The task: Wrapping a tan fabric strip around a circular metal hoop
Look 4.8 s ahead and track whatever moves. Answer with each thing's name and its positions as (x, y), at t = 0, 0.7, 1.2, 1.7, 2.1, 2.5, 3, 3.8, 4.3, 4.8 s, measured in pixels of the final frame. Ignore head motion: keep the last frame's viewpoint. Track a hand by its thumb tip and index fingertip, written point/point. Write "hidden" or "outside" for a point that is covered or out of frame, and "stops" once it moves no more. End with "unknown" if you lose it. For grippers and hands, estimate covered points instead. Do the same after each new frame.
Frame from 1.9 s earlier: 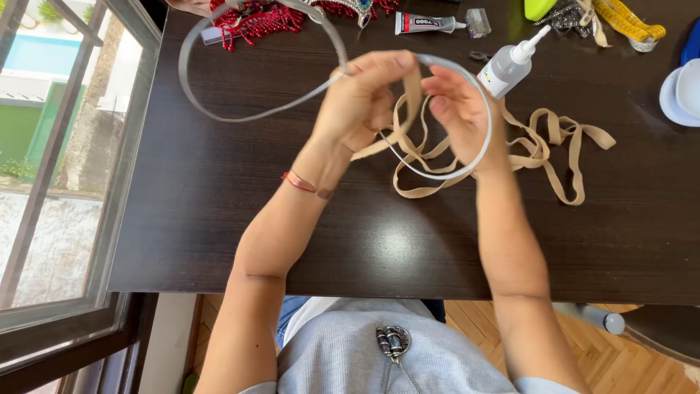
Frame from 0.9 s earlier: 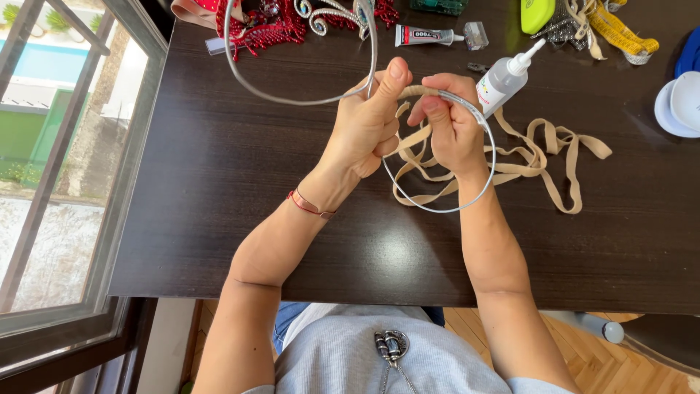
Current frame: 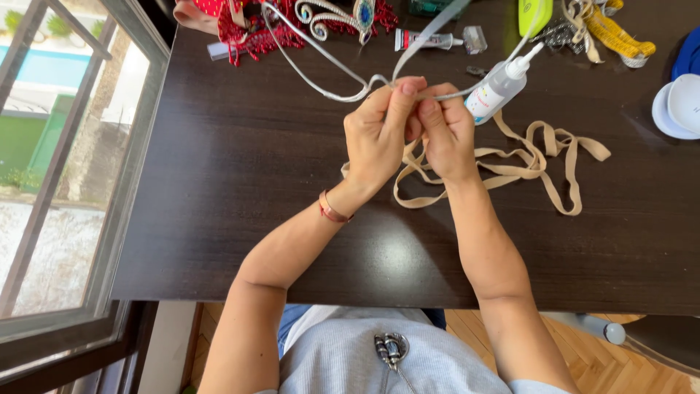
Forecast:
double-loop metal wire hoop: (385, 81) (381, 84) (387, 90) (406, 84) (397, 89) (366, 96) (321, 81) (150, 76) (300, 70) (308, 73)
tan fabric strip: (411, 164) (414, 163) (413, 159) (421, 170) (410, 158) (402, 159) (403, 154) (367, 119) (379, 160) (401, 162)
left hand: (410, 86)/(423, 77) (401, 98)/(421, 71) (400, 94)/(421, 94) (436, 111)/(410, 107) (423, 104)/(389, 48) (419, 88)/(418, 79) (383, 59)/(379, 58) (156, 17)/(166, 47) (355, 34)/(354, 34) (365, 39)/(365, 39)
right hand: (428, 100)/(413, 99) (438, 103)/(434, 96) (424, 109)/(430, 105) (475, 77)/(463, 74) (461, 80)/(449, 89) (420, 90)/(410, 89) (487, 68)/(490, 62) (561, 127)/(560, 123) (377, 131)/(395, 76) (407, 106)/(394, 100)

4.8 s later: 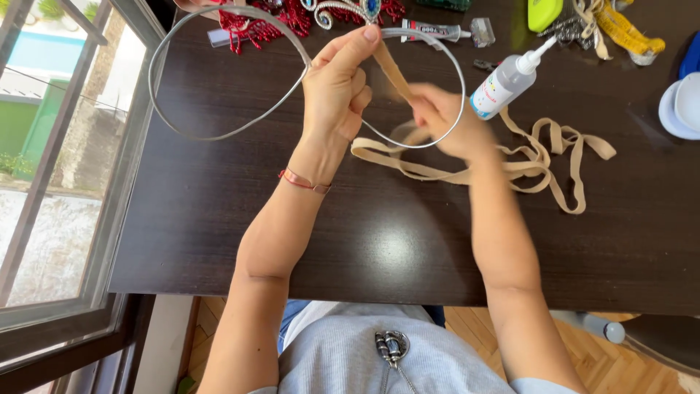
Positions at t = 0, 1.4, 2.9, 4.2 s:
double-loop metal wire hoop: (312, 66) (386, 56) (379, 129) (386, 89)
tan fabric strip: (405, 159) (418, 167) (407, 164) (410, 166)
left hand: (372, 31)/(372, 31) (380, 64)/(413, 51) (417, 109)/(418, 97) (434, 93)/(435, 70)
right hand: (412, 101)/(399, 95) (440, 86)/(434, 79) (412, 106)/(407, 107) (442, 87)/(432, 95)

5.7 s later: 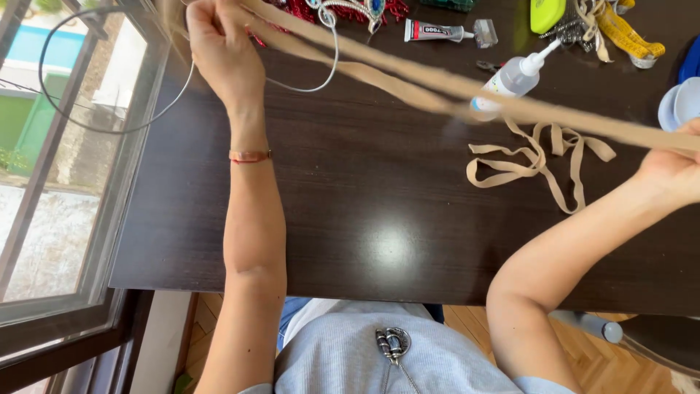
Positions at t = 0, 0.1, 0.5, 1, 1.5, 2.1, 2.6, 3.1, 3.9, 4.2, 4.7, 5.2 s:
double-loop metal wire hoop: (199, 46) (215, 45) (327, 59) (329, 61) (364, 76) (372, 73) (385, 48) (375, 74) (397, 101) (392, 89) (362, 87) (352, 89)
tan fabric strip: (448, 88) (440, 143) (398, 159) (412, 147) (416, 164) (418, 164) (417, 164) (419, 172) (442, 185) (423, 168) (418, 170) (405, 161)
left hand: outside/(232, 25) (247, 0)/(250, 21) (381, 41)/(369, 54) (395, 41)/(379, 61) (429, 72)/(393, 67) (408, 58)/(395, 64) (389, 59)/(388, 21) (450, 173)/(423, 83) (437, 132)/(450, 85) (453, 92)/(433, 75) (431, 70)/(403, 78) (419, 72)/(385, 68)

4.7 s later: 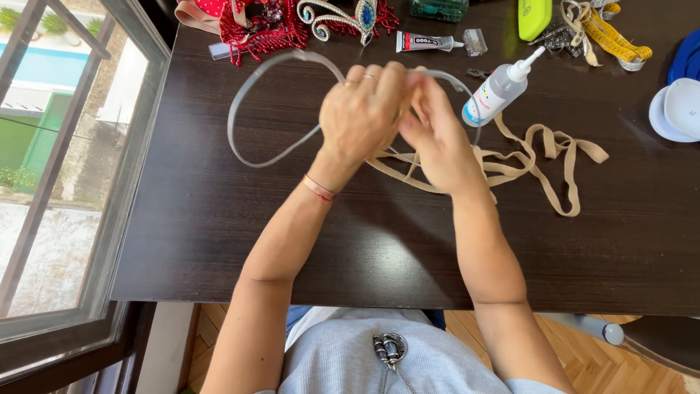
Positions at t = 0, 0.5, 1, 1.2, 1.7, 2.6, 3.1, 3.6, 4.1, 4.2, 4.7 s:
double-loop metal wire hoop: (352, 93) (343, 96) (348, 101) (350, 105) (346, 116) (364, 91) (384, 58) (400, 49) (389, 54) stops
tan fabric strip: (410, 173) (398, 164) (410, 200) (406, 202) (399, 198) (398, 190) (396, 171) (424, 147) (378, 170) (372, 176) (380, 202)
left hand: (417, 76)/(392, 84) (408, 78)/(375, 74) (416, 90)/(379, 83) (418, 95)/(381, 89) (399, 92)/(369, 100) (404, 98)/(410, 40) (396, 85)/(375, 71) (425, 334)/(420, 321) (404, 76)/(382, 75) (402, 95)/(403, 95) (424, 88)/(380, 84)
right hand: (406, 120)/(421, 75) (411, 106)/(391, 83) (417, 102)/(411, 72) (413, 105)/(404, 100) (408, 119)/(402, 103) (426, 93)/(419, 96) (438, 86)/(432, 92) (451, 77)/(444, 82) (442, 88)/(437, 88) stops

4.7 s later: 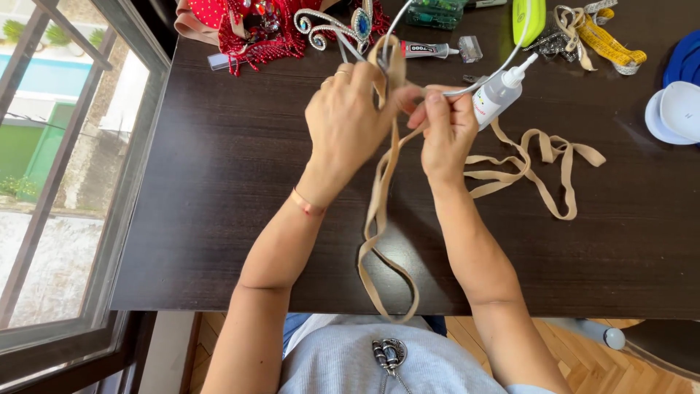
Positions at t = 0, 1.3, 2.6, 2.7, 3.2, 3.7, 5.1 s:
double-loop metal wire hoop: (383, 63) (394, 48) (367, 109) (366, 106) (320, 109) (249, 76) (351, 126)
tan fabric strip: (377, 208) (365, 225) (366, 224) (366, 223) (366, 224) (396, 132) (427, 207)
left hand: (418, 96)/(375, 92) (425, 117)/(422, 111) (413, 103)/(413, 98) (407, 98)/(407, 90) (389, 80)/(378, 78) (281, 33)/(273, 28) (403, 114)/(385, 106)
right hand: (433, 95)/(428, 94) (451, 84)/(443, 86) (422, 99)/(411, 107) (413, 103)/(407, 96) (441, 99)/(428, 86) (591, 81)/(549, 67) (408, 133)/(408, 99)

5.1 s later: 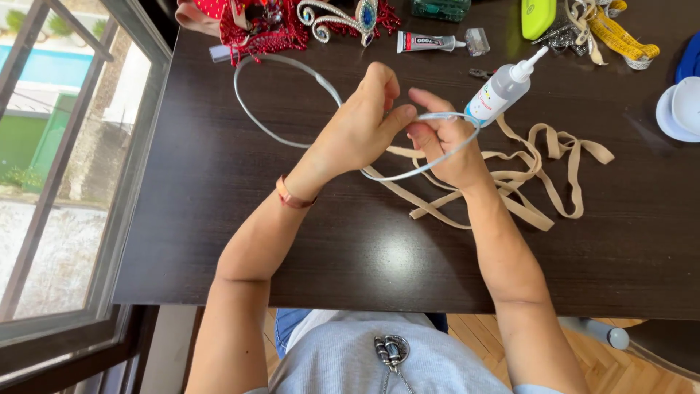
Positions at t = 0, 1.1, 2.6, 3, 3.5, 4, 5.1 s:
double-loop metal wire hoop: (355, 123) (368, 93) (356, 136) (310, 118) (352, 143) (355, 138) (366, 126)
tan fabric strip: (432, 206) (434, 206) (427, 206) (468, 173) (418, 208) (420, 207) (404, 217)
left hand: (408, 110)/(390, 102) (451, 149)/(438, 98) (428, 101)/(426, 110) (373, 67)/(359, 67) (418, 103)/(407, 96) (425, 84)/(406, 102) (448, 173)/(431, 107)
right hand: (414, 130)/(414, 94) (431, 109)/(419, 119) (435, 138)/(417, 93) (526, 99)/(542, 84) (420, 117)/(416, 87) (424, 128)/(419, 111) (425, 128)/(419, 121)

